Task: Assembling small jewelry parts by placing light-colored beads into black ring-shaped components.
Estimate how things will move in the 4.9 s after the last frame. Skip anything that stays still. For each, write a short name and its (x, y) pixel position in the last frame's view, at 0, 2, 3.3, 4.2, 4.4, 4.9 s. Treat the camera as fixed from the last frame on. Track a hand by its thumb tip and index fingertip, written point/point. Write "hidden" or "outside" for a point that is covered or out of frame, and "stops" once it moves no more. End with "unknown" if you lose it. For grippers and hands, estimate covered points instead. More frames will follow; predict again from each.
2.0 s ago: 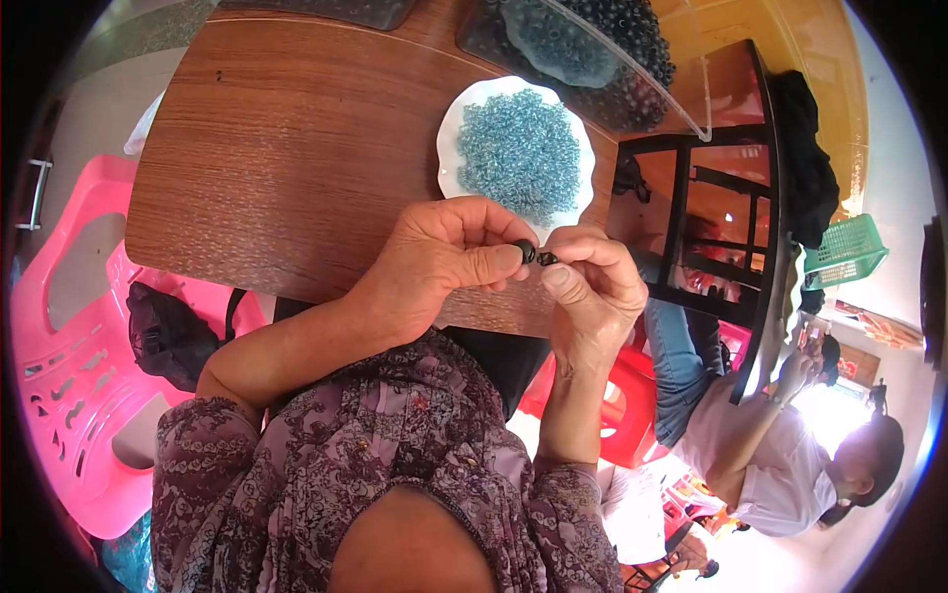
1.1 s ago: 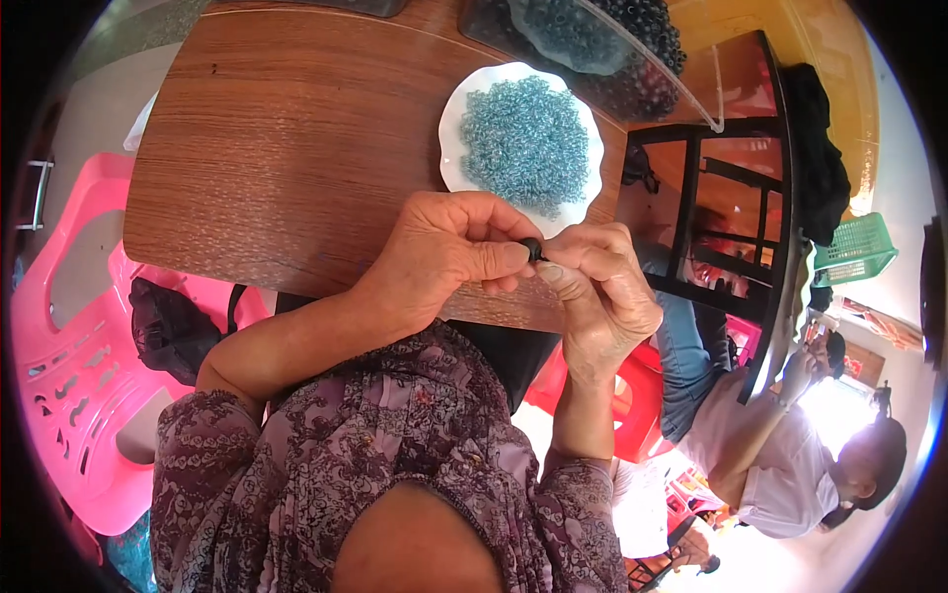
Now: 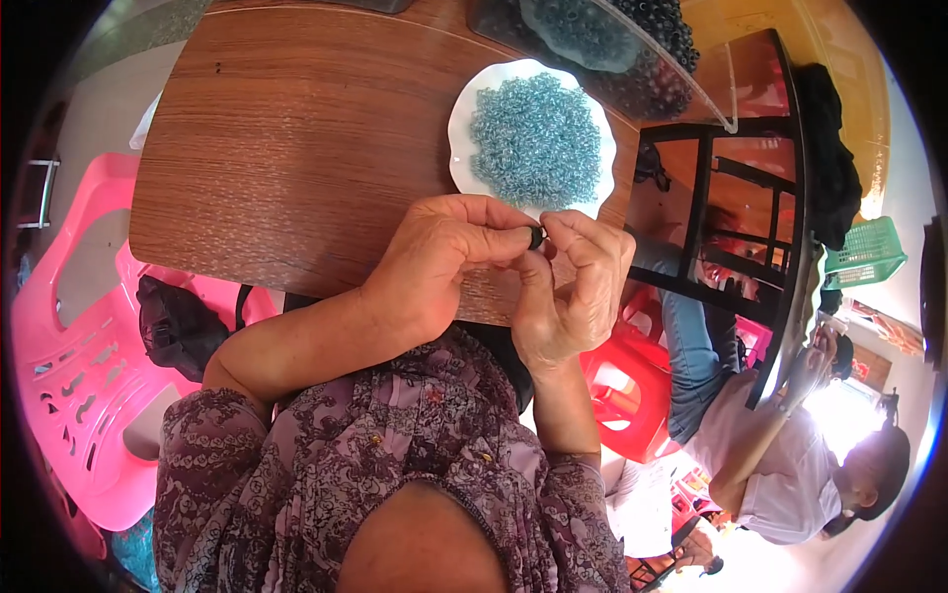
small translucent ring bead: hidden hidden hidden (547, 191) (536, 199) (493, 209)
right hand: (535, 241)/(558, 223) (545, 238)/(550, 217) (544, 220)/(553, 215) (533, 216)/(555, 206) (533, 216)/(552, 204) (502, 226)/(511, 211)

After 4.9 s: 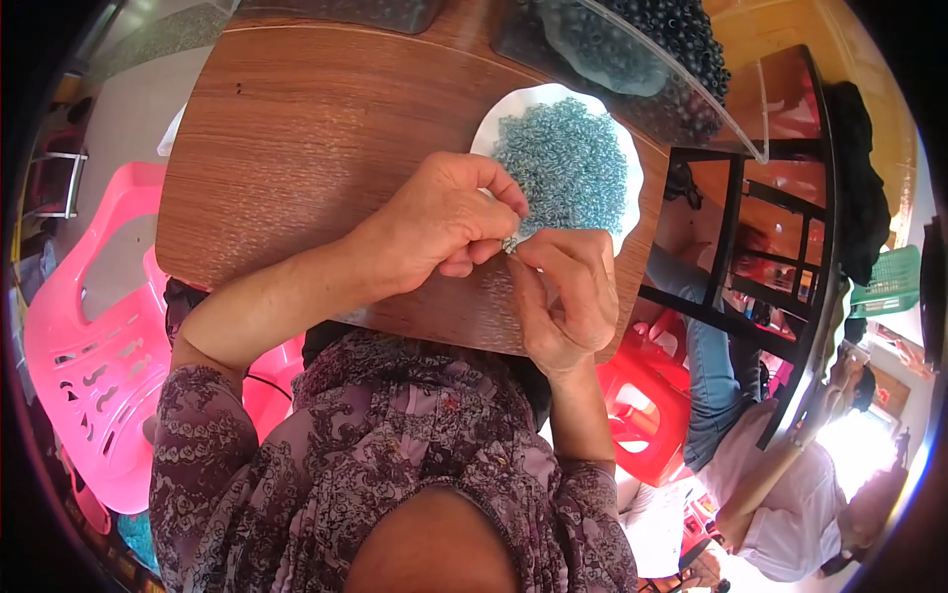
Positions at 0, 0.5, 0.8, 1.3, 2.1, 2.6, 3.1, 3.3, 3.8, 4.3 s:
small translucent ring bead: (511, 245) (491, 239) (493, 239) (464, 245) (477, 231) (486, 234) (481, 239) (479, 242) (473, 245) (476, 237)
left hand: (516, 223)/(520, 218) (489, 230)/(490, 231) (482, 234)/(491, 226) (464, 233)/(457, 248) (467, 231)/(463, 220) (474, 234)/(473, 242) (466, 239)/(464, 222) (466, 245)/(463, 226) (463, 248)/(466, 228) (459, 240)/(471, 193)
right hand: (520, 260)/(527, 249) (500, 258)/(508, 244) (490, 257)/(507, 239) (484, 261)/(480, 247) (475, 251)/(491, 236) (495, 246)/(501, 237) (487, 254)/(507, 231) (487, 258)/(501, 235) (472, 260)/(485, 252) (473, 256)/(494, 238)

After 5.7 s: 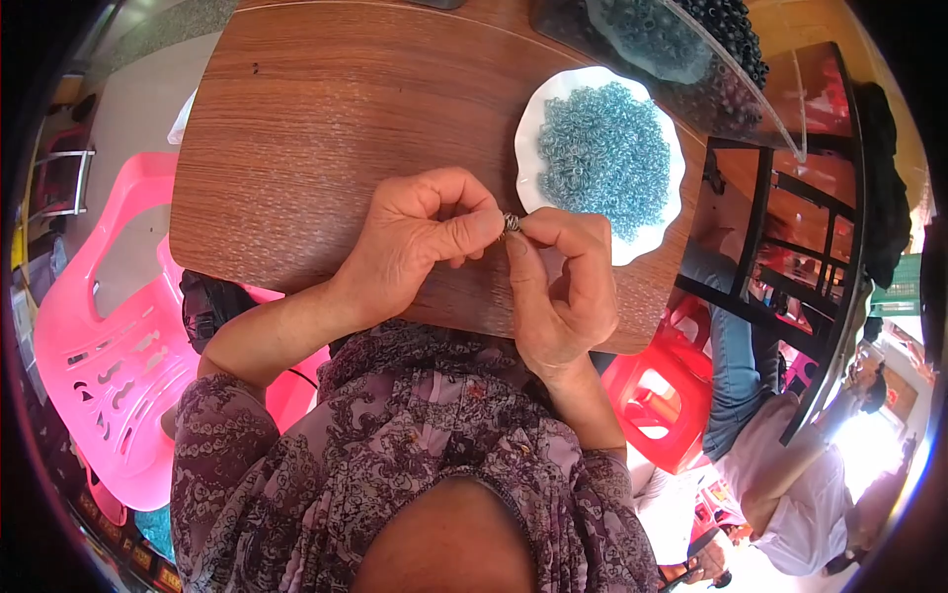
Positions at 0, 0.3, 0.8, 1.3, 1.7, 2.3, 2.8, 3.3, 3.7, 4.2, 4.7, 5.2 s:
small translucent ring bead: (511, 222) (509, 210) (487, 198) (495, 178) (531, 195) (523, 207) (507, 222) (501, 227) (493, 236) (497, 223) (509, 225) (508, 216)
small translucent ring bead: hidden hidden hidden hidden hidden hidden hidden hidden hidden (464, 215) (451, 176) (440, 144)
left hand: (502, 218)/(495, 227) (499, 206)/(499, 219) (485, 212)/(481, 204) (469, 191)/(465, 177) (446, 167)/(446, 152) (449, 174)/(455, 150) (497, 218)/(506, 200) (494, 216)/(493, 209) (489, 210)/(477, 233) (462, 186)/(449, 221) (440, 140)/(439, 133) (432, 132)/(440, 122)
right hand: (521, 237)/(533, 228) (512, 231)/(528, 220) (499, 214)/(509, 202) (501, 194)/(516, 187) (534, 211)/(554, 206) (530, 222)/(545, 211) (510, 233)/(529, 219) (504, 236)/(526, 226) (496, 247)/(517, 233) (501, 240)/(519, 228) (513, 239)/(531, 223) (514, 231)/(528, 214)

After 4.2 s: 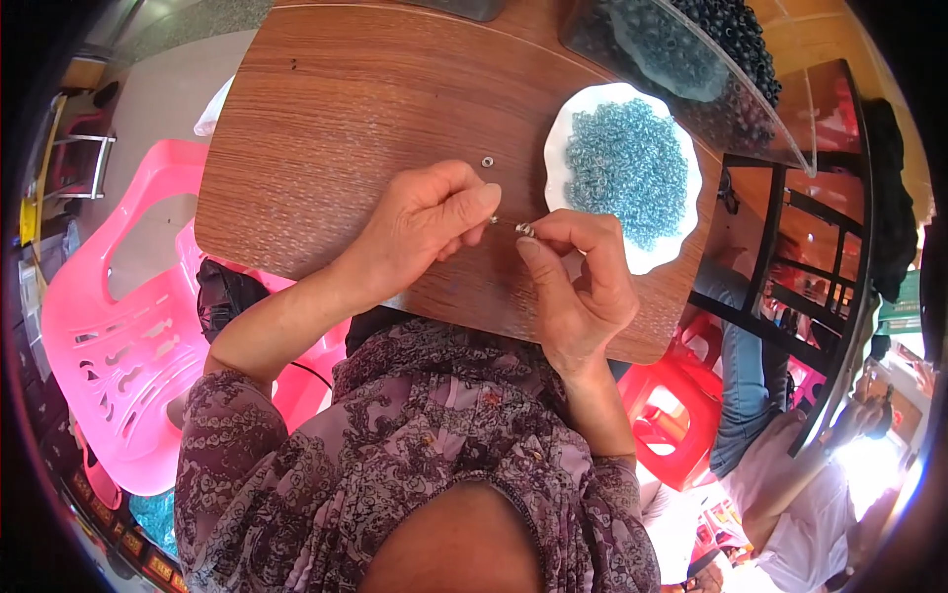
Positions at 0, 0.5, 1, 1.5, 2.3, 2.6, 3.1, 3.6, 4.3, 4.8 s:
small translucent ring bead: (526, 228) (536, 230) (535, 223) (526, 227) hidden hidden (495, 182) stops
small translucent ring bead: (493, 219) (480, 182) (469, 152) stops
small translucent ring bead: hidden hidden hidden hidden (440, 163) (451, 163) (465, 163) (460, 150) stops
left hand: (493, 192)/(477, 225) (469, 148)/(469, 140) (462, 140)/(470, 130) (516, 238)/(529, 215) (441, 166)/(437, 158) (436, 168)/(449, 158) (450, 167)/(452, 156) (451, 134)/(474, 125) (465, 127)/(472, 117) (440, 114)/(452, 102)
right hand: (527, 246)/(546, 234) (538, 246)/(556, 230) (539, 238)/(554, 222) (534, 239)/(549, 222) (524, 219)/(524, 202) (514, 197)/(504, 188) (514, 199)/(510, 180) (553, 210)/(556, 191) (578, 231)/(585, 217) (647, 250)/(664, 242)

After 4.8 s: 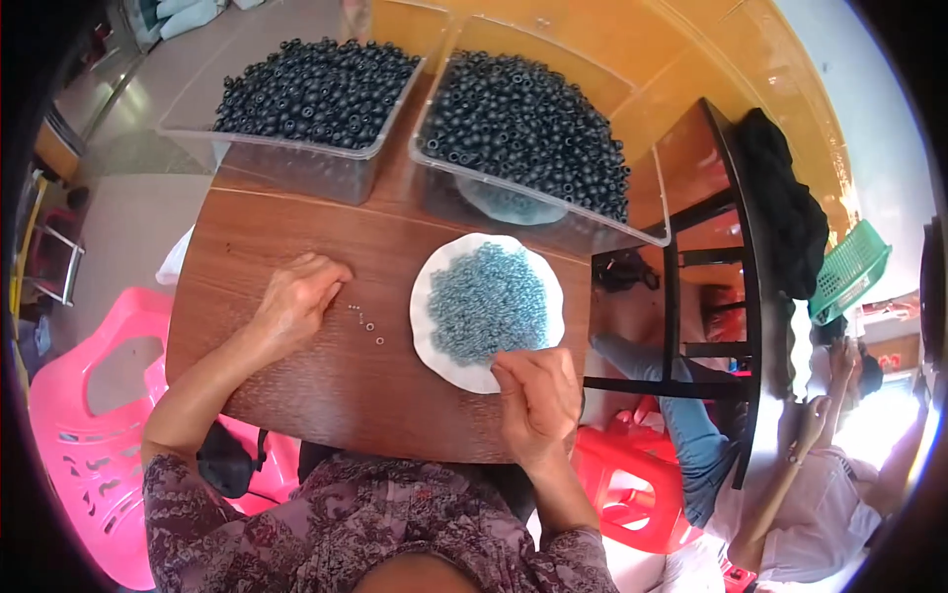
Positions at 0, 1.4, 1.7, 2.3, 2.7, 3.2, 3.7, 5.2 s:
black ring-shaped bead: hidden (427, 233) (313, 273) (336, 286) (331, 278) stops
left hand: (337, 286)/(343, 277) (420, 231)/(440, 217) (302, 268)/(319, 256) (324, 282)/(339, 275) (320, 274)/(335, 266) stops
right hand: (504, 364)/(510, 355) (524, 361)/(531, 354) (425, 272)/(422, 263) (397, 204)/(399, 194) (399, 202)/(400, 196) (395, 244)/(397, 242) (392, 270)/(393, 273) (464, 260)/(457, 249)

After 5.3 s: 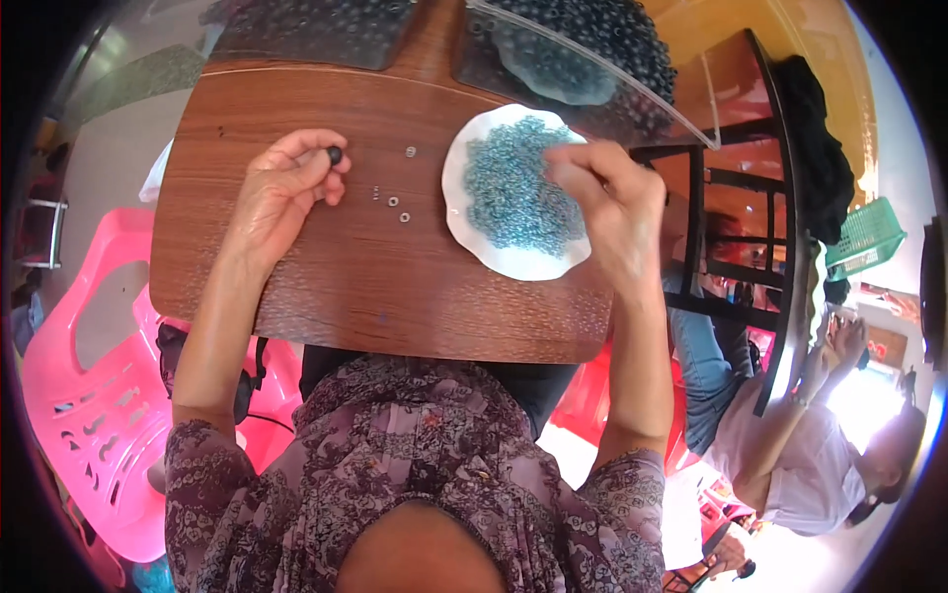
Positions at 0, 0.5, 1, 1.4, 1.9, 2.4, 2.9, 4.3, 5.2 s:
black ring-shaped bead: (333, 154) (482, 266) (508, 271) (504, 273) (503, 269) (505, 270) (509, 262) (480, 231) (504, 252)
left hand: (324, 152)/(339, 143) (472, 268)/(487, 258) (504, 274)/(514, 268) (500, 273)/(507, 270) (496, 272)/(507, 266) (496, 271)/(507, 269) (501, 265)/(510, 261) (463, 224)/(486, 235) (483, 237)/(500, 245)
right hand: (563, 171)/(555, 160) (657, 204)/(660, 192) (622, 63)/(614, 54) (603, 57)/(600, 49) (615, 45)/(602, 39) (584, 53)/(573, 46) (587, 61)/(580, 52) (476, 299)/(459, 270) (506, 268)/(513, 236)

